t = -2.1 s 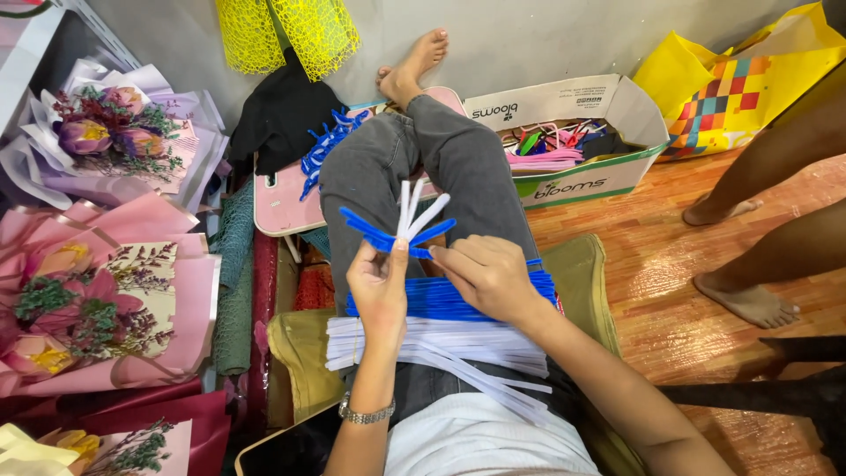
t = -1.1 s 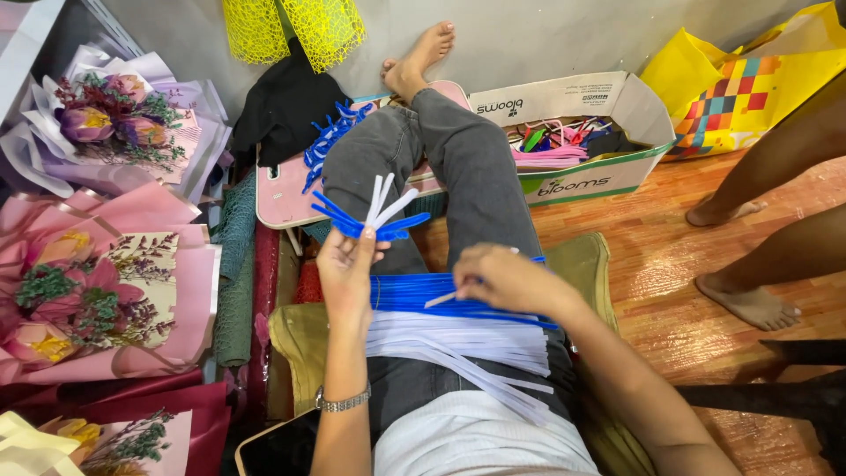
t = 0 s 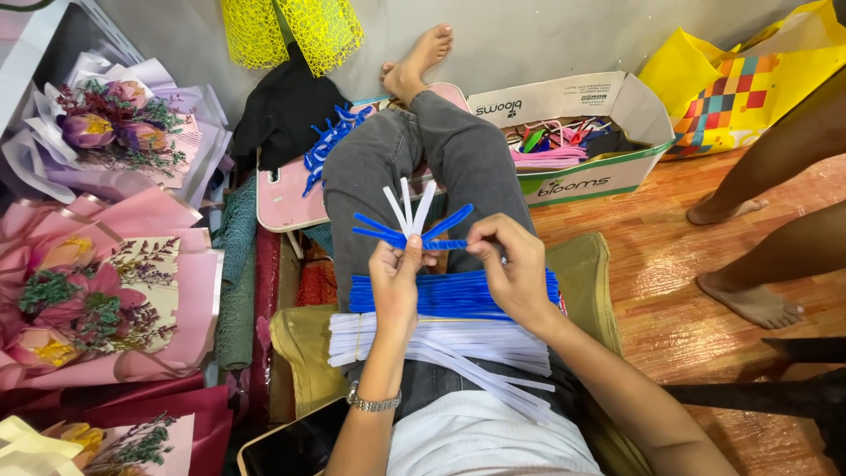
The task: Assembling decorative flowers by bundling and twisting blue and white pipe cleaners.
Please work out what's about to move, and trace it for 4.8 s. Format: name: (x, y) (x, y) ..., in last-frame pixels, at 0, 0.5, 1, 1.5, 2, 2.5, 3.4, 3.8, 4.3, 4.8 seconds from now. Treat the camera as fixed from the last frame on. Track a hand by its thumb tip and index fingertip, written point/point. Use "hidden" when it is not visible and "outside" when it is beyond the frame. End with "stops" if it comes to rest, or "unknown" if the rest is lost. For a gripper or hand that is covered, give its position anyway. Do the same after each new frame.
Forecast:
blue and white pipe cleaner bunch: (412, 237) (442, 242) (438, 242) (456, 250) (437, 243) (461, 248) (466, 259) (500, 282) stops
left hand: (415, 233)/(421, 241) (444, 243)/(453, 257) (436, 240)/(444, 253) (459, 249)/(461, 262) (444, 246)/(436, 235) (461, 259)/(463, 262) (460, 262)/(462, 265) (504, 280)/(503, 289) (493, 285)/(491, 292) (493, 282)/(490, 291)
right hand: (468, 236)/(469, 246) (547, 192)/(542, 199) (533, 204)/(534, 212) (538, 212)/(541, 220) (523, 211)/(524, 195) (474, 253)/(463, 251) (478, 241)/(479, 250) (572, 198)/(568, 207) (565, 217)/(566, 224) (540, 153)/(538, 163)

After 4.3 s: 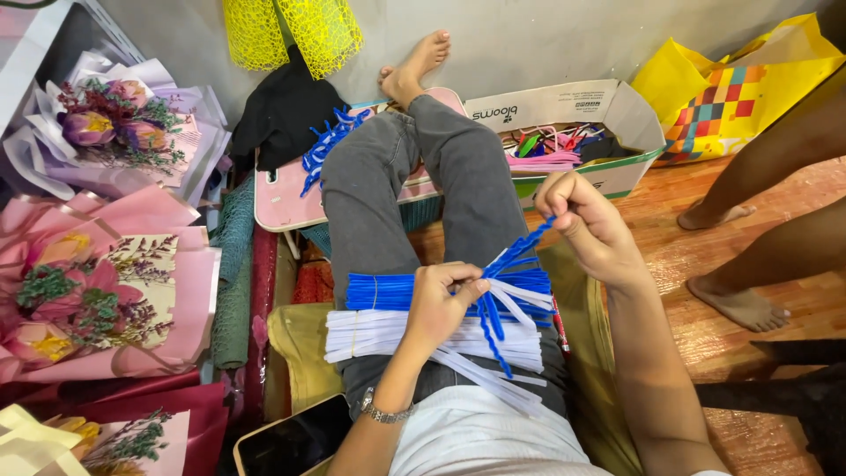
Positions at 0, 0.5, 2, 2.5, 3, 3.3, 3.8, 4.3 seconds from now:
blue and white pipe cleaner bunch: (489, 279) (489, 277) (461, 262) (457, 250) (451, 249) (463, 256) (460, 257) (457, 260)
left hand: (489, 281)/(486, 288) (489, 277)/(485, 286) (462, 270)/(461, 291) (455, 263)/(457, 266) (443, 248)/(441, 265) (462, 261)/(457, 278) (457, 265)/(462, 288) (450, 270)/(458, 298)
right hand: (558, 214)/(558, 221) (534, 152)/(531, 162) (447, 273)/(413, 238) (445, 244)/(404, 220) (448, 230)/(406, 204) (428, 263)/(426, 272) (441, 264)/(403, 241) (431, 270)/(421, 275)

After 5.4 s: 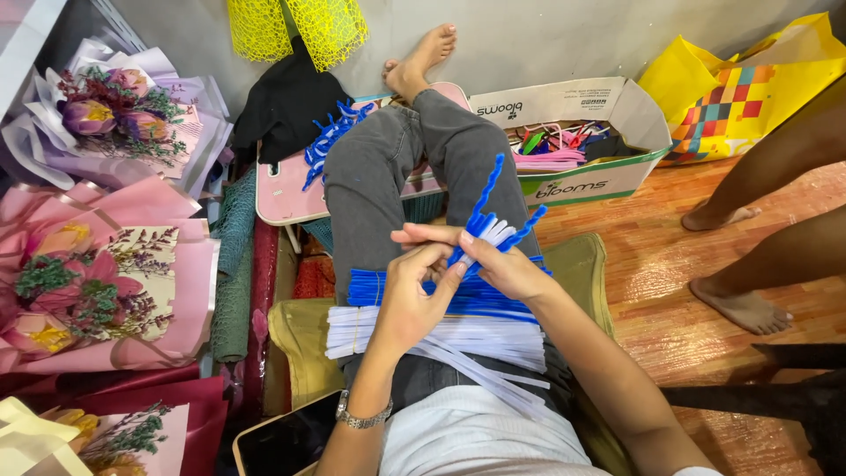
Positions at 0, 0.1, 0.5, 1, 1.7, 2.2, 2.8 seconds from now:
blue and white pipe cleaner bunch: (478, 242) (476, 250) (466, 249) (478, 248) (486, 260) (487, 245) (481, 247)
left hand: (465, 261)/(461, 263) (469, 260)/(474, 265) (456, 253)/(470, 269) (479, 263)/(478, 285) (491, 276)/(486, 314) (465, 257)/(489, 252) (455, 253)/(480, 247)
right hand: (462, 233)/(408, 227) (458, 243)/(405, 227) (479, 252)/(415, 209) (480, 243)/(419, 220) (474, 262)/(418, 240) (461, 256)/(419, 240) (462, 245)/(417, 223)

